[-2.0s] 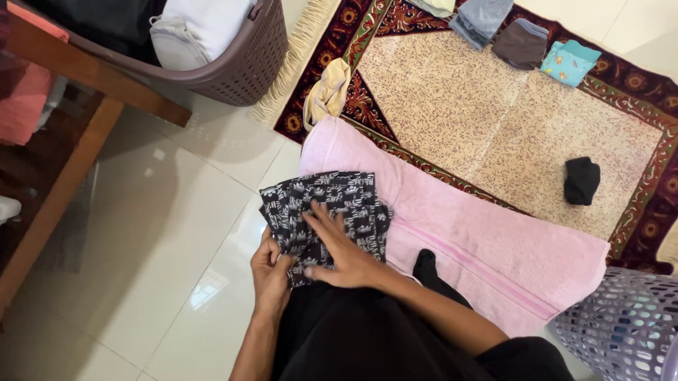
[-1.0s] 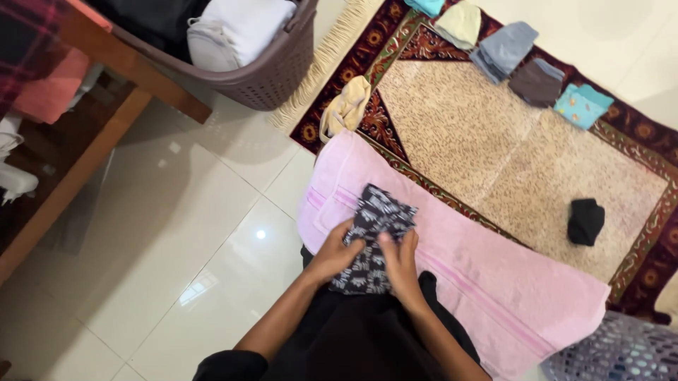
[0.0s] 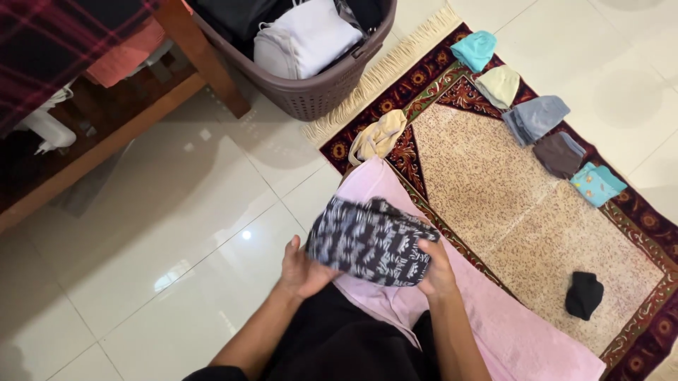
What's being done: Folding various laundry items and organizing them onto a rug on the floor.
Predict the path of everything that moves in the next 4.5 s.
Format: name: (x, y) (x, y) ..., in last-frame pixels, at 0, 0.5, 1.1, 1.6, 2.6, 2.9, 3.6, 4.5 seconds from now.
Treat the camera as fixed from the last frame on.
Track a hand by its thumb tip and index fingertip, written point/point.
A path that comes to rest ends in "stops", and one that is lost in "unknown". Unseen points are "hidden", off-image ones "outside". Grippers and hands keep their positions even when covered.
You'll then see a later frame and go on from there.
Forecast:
black and white patterned shorts: (371, 242) (374, 250) (318, 224) (334, 236) (427, 151) (468, 44) (433, 78) (433, 78)
yellow underwear: (377, 138) (377, 138) (377, 138) (377, 138) (377, 138) (377, 138) (423, 101) (457, 225)
left hand: (298, 238)/(345, 220) (341, 256)/(340, 231) (256, 261)/(290, 231) (289, 255)/(310, 244) (436, 119)/(416, 95) (478, 1)/outside (429, 97)/(429, 94) (436, 217)/(439, 209)
right hand: (419, 240)/(410, 220) (399, 226)/(398, 221) (365, 198)/(354, 177) (374, 216)/(362, 194) (481, 158)/(498, 149) (524, 52)/(550, 46) (437, 110)/(436, 103) (488, 236)/(501, 221)

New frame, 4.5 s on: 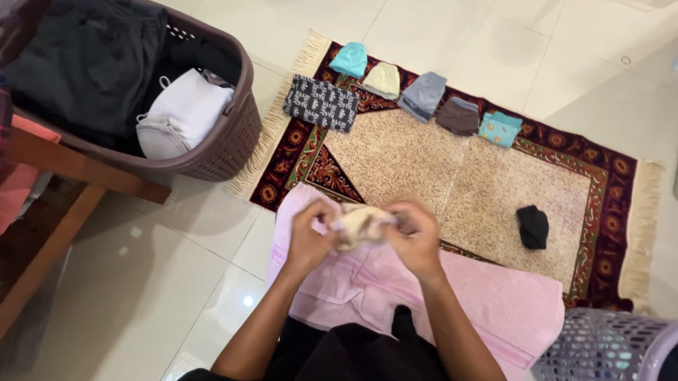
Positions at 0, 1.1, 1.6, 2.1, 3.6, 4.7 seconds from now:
yellow underwear: (360, 225) (307, 256) (323, 263) (322, 252) (347, 276) (329, 252)
left hand: (337, 227)/(335, 220) (260, 266)/(255, 261) (304, 321)/(305, 316) (342, 303)/(330, 282) (271, 303)/(276, 299) (267, 288)/(255, 280)
right hand: (378, 225)/(382, 208) (346, 261)/(347, 250) (378, 257)/(374, 253) (372, 249)/(360, 230) (417, 300)/(413, 286) (397, 254)/(403, 248)

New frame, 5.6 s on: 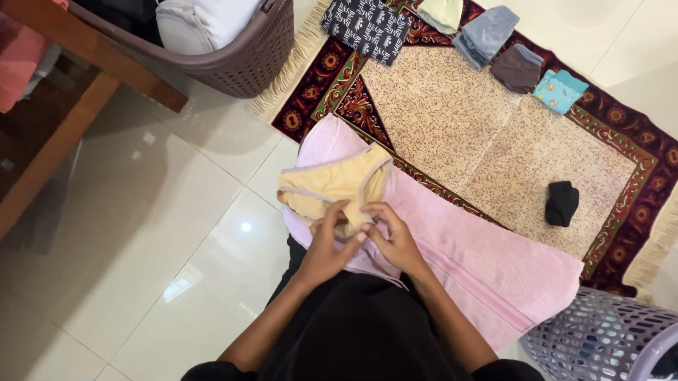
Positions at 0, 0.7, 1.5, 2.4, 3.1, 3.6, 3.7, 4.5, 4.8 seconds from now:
yellow underwear: (339, 186) (343, 200) (340, 203) (356, 208) (348, 222) (348, 226) (356, 224) (471, 176) (514, 114)
left hand: (363, 237)/(345, 202) (346, 245)/(349, 233) (296, 229)/(290, 226) (346, 199)/(321, 176) (343, 225)/(336, 208) (351, 218)/(333, 204) (355, 220)/(343, 209) (451, 184)/(447, 158) (450, 178)/(454, 168)
right hand: (365, 228)/(363, 208) (368, 245)/(369, 232) (317, 235)/(312, 203) (358, 204)/(376, 176) (359, 219)/(351, 189) (350, 222)/(358, 188) (362, 220)/(375, 187) (489, 168)/(492, 166) (538, 107)/(542, 106)

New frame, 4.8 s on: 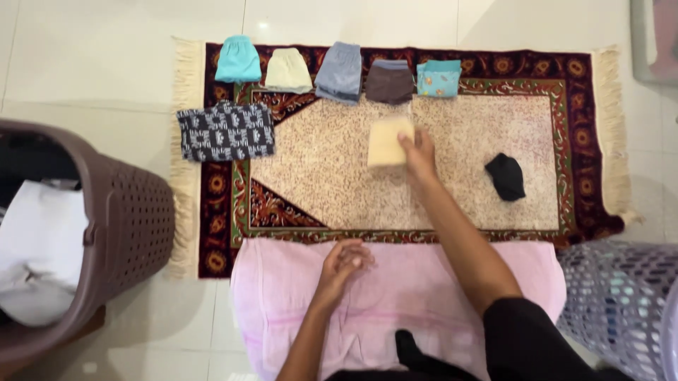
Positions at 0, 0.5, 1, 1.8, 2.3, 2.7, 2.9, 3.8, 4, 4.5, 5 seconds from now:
yellow underwear: (390, 142) (392, 74) (501, 78) (459, 92) stops
pair of white socks: hidden hidden hidden outside outside outside outside (396, 371) (366, 358) outside outside
left hand: (359, 261)/(360, 243) (346, 245)/(354, 229) (347, 245)/(356, 229) (397, 256)/(402, 246) (424, 310)/(427, 302) (415, 312)/(419, 302) (470, 370)/(470, 338) (374, 354)/(364, 318) (358, 339)/(333, 315) outside/(343, 367) outside/(232, 371)
right hand: (402, 133)/(406, 127) (399, 72)/(408, 62) (510, 81)/(528, 60) outside outside outside outside outside/(409, 366) outside/(413, 365) outside/(357, 373) (322, 355)/(321, 346)

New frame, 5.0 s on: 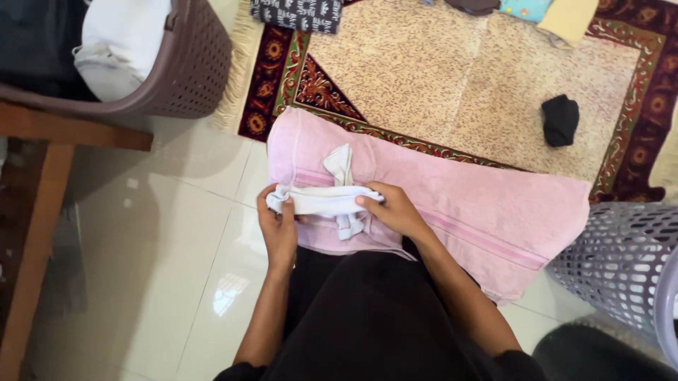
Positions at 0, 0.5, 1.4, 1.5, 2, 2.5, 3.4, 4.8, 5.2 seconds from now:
pair of white socks: (331, 199) (389, 179) (374, 179) (375, 180) (363, 182) (356, 188) (317, 208) (420, 183) (516, 236)
left hand: (288, 200)/(278, 186) (370, 202)/(352, 191) (369, 188)/(347, 183) (363, 184)/(347, 177) (353, 184)/(354, 174) (347, 188)/(349, 175) (301, 220)/(283, 207) (428, 193)/(422, 191) (525, 250)/(515, 246)
right hand: (358, 201)/(358, 198) (412, 161)/(407, 168) (375, 172)/(364, 169) (372, 175)/(362, 168) (371, 204)/(369, 169) (369, 200)/(358, 196) (311, 208)/(299, 197) (465, 206)/(468, 195) outside

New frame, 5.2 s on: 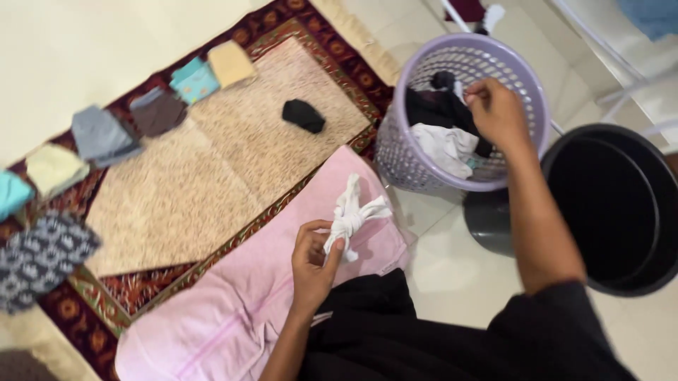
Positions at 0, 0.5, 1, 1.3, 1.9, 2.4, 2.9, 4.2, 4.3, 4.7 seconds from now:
pair of white socks: (351, 217) (272, 243) outside outside outside outside outside outside outside hidden
black rectangular cloth: (440, 109) (424, 106) (449, 119) (245, 301) (205, 373) outside outside (214, 148) (214, 122) (211, 106)
long black sock: hidden hidden (478, 63) (379, 129) (225, 232) stops
left hand: (339, 241)/(333, 246) (260, 266)/(254, 271) (125, 376)/(108, 379) (185, 347)/(235, 276) outside/(198, 353) outside outside (266, 269)/(267, 257) (266, 267)/(269, 255) (276, 263)/(276, 251)
right hand: (468, 96)/(467, 92) (434, 113)/(438, 109) (500, 108)/(506, 113) (304, 341)/(292, 326) (215, 346)/(191, 325) outside outside (213, 146)/(211, 123) (218, 118)/(223, 93) (338, 92)/(329, 83)

